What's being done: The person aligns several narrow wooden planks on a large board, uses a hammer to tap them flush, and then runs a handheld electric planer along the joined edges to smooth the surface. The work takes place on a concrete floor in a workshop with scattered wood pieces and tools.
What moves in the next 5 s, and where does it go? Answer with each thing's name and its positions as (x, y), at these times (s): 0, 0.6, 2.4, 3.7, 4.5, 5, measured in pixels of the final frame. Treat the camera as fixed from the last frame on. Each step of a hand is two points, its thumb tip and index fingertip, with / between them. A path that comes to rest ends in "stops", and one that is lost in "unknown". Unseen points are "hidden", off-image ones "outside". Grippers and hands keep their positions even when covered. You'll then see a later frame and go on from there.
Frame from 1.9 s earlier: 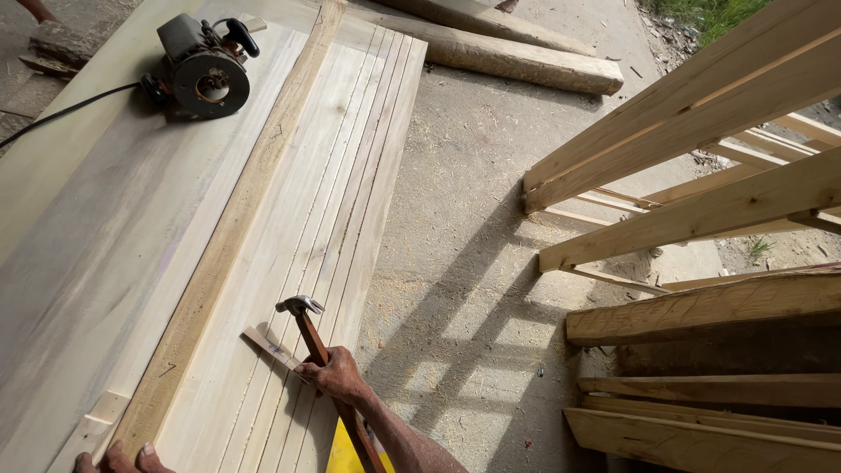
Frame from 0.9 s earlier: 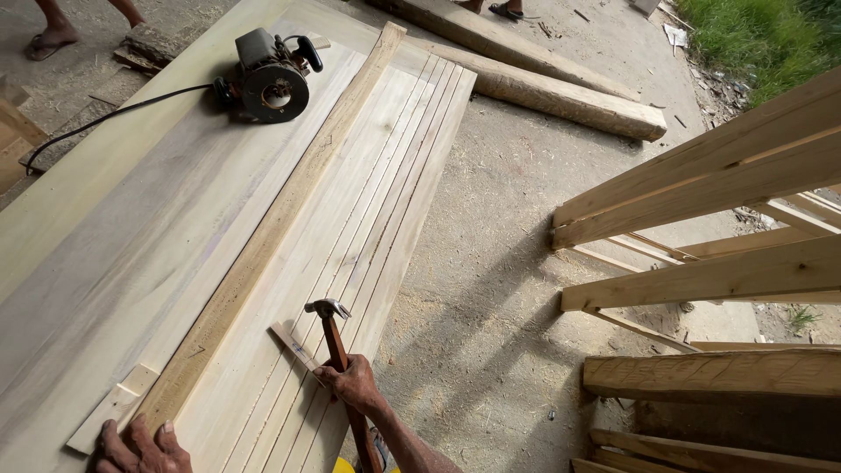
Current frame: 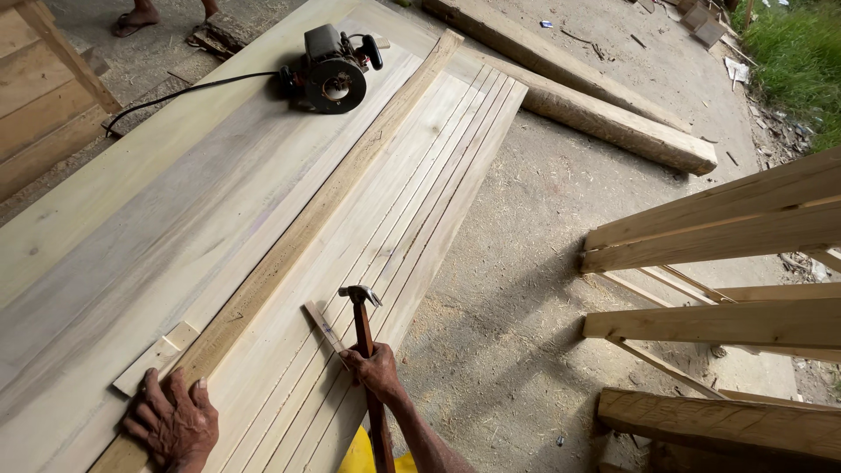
claw hammer with wooden handle: (368, 357) (374, 356) (338, 344) (366, 354) (281, 353) (322, 345)
short thin wooden stick: (327, 332) (323, 335) (263, 352) (197, 341) stops
long narrow wooden plank: (263, 282) (226, 330) hidden outside (143, 453) (156, 435)
right hand: (342, 352)/(346, 360) (346, 350)/(352, 357) (337, 353)/(337, 350) (347, 357)/(353, 341) (293, 365)/(285, 326) (316, 355)/(322, 320)

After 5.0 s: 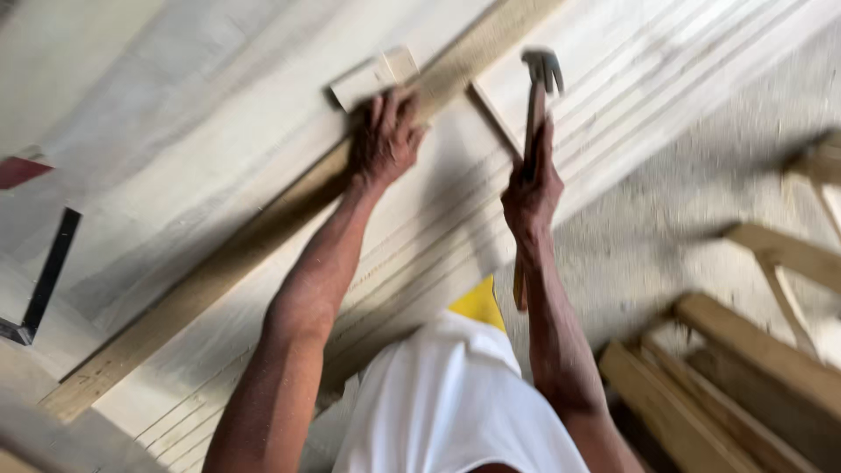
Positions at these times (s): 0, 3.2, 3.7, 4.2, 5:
claw hammer with wooden handle: (532, 145) hidden (760, 38) (742, 61) (713, 17)
short thin wooden stick: (495, 121) hidden outside outside outside
long narrow wooden plank: (352, 160) (379, 104) (379, 104) (475, 26) (490, 30)
left hand: (425, 127)/(417, 92) (516, 114)/(492, 102) (518, 106)/(509, 79) outside outside

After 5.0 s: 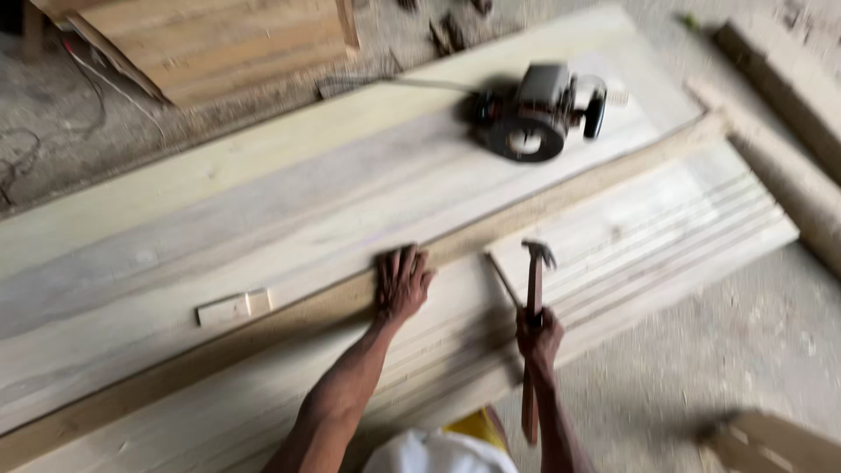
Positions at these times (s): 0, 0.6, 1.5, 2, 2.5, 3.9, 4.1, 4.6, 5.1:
claw hammer with wooden handle: (534, 319) (529, 321) (531, 325) (532, 320) (570, 288) (520, 283) (458, 309) (261, 420) (216, 430)
short thin wooden stick: (505, 282) (510, 307) (508, 302) (506, 294) (501, 292) (481, 275) (410, 318) (195, 454) (158, 434)
long narrow wooden plank: (368, 289) (311, 329) (333, 319) (340, 318) (359, 308) (384, 226) (384, 226) (384, 226) (276, 291)
left hand: (435, 273)/(426, 251) (438, 282)/(427, 260) (435, 286)/(431, 269) (436, 285)/(434, 269) (431, 286)/(428, 270) (351, 437)/(343, 422) outside outside outside
right hand: (518, 308)/(527, 315) (520, 319)/(524, 324) (522, 322)/(526, 329) (522, 322)/(526, 329) (563, 275)/(588, 256) (498, 290)/(501, 299) (434, 325)/(440, 336) (235, 457)/(251, 458) (186, 452)/(192, 460)

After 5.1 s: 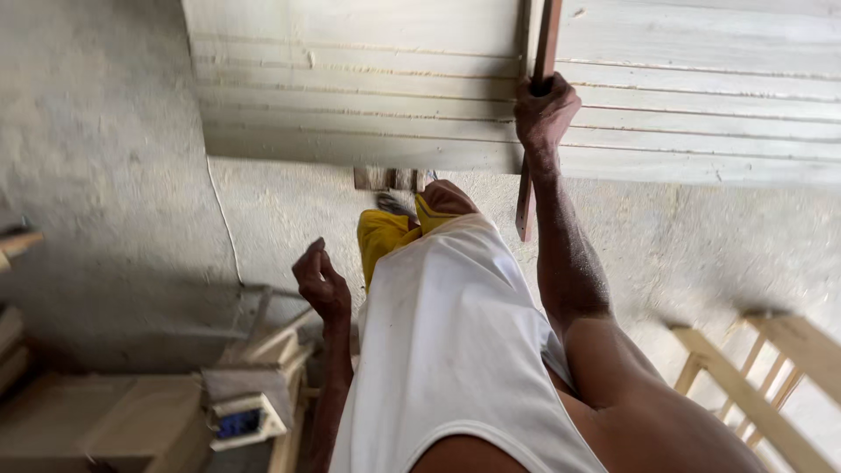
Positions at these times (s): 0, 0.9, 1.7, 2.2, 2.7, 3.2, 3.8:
claw hammer with wooden handle: (543, 72) (554, 118) (561, 102) (549, 76) (550, 42) outside outside
short thin wooden stick: (530, 33) (540, 68) (530, 40) (530, 40) (530, 40) (566, 23) outside
left hand: (323, 252)/(321, 242) (450, 0)/outside outside outside (462, 39)/(506, 11) (535, 8)/(549, 8) (721, 58)/(747, 34)
right hand: (530, 75)/(531, 88) (536, 106)/(535, 116) (551, 86)/(594, 62) (546, 72)/(588, 39) (543, 8)/outside (606, 148)/(624, 122) (601, 322)/(593, 316)

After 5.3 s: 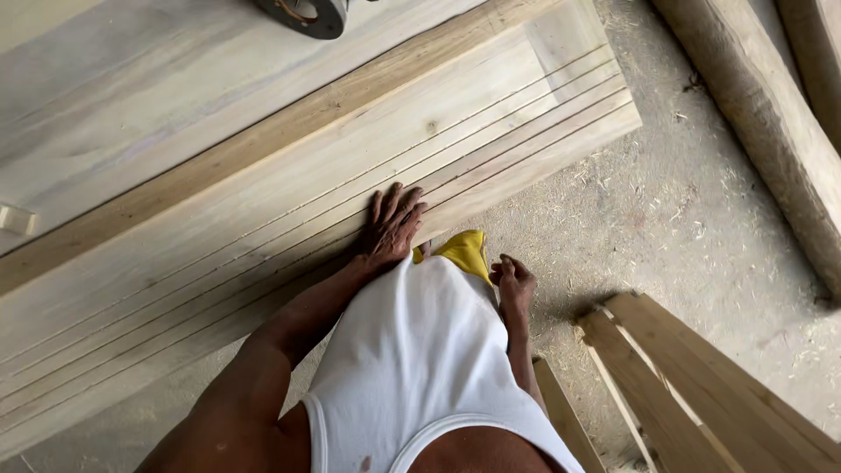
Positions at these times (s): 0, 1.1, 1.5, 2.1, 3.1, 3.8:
corded electric router: (306, 13) (313, 14) (338, 33) (283, 275) outside outside
left hand: (418, 225)/(421, 203) (260, 1)/(251, 19) (272, 25)/(272, 42) (216, 299)/(187, 307) outside outside
right hand: (508, 256)/(504, 252) outside (402, 13)/(402, 46) (332, 234)/(326, 253) (28, 438)/(21, 435) outside

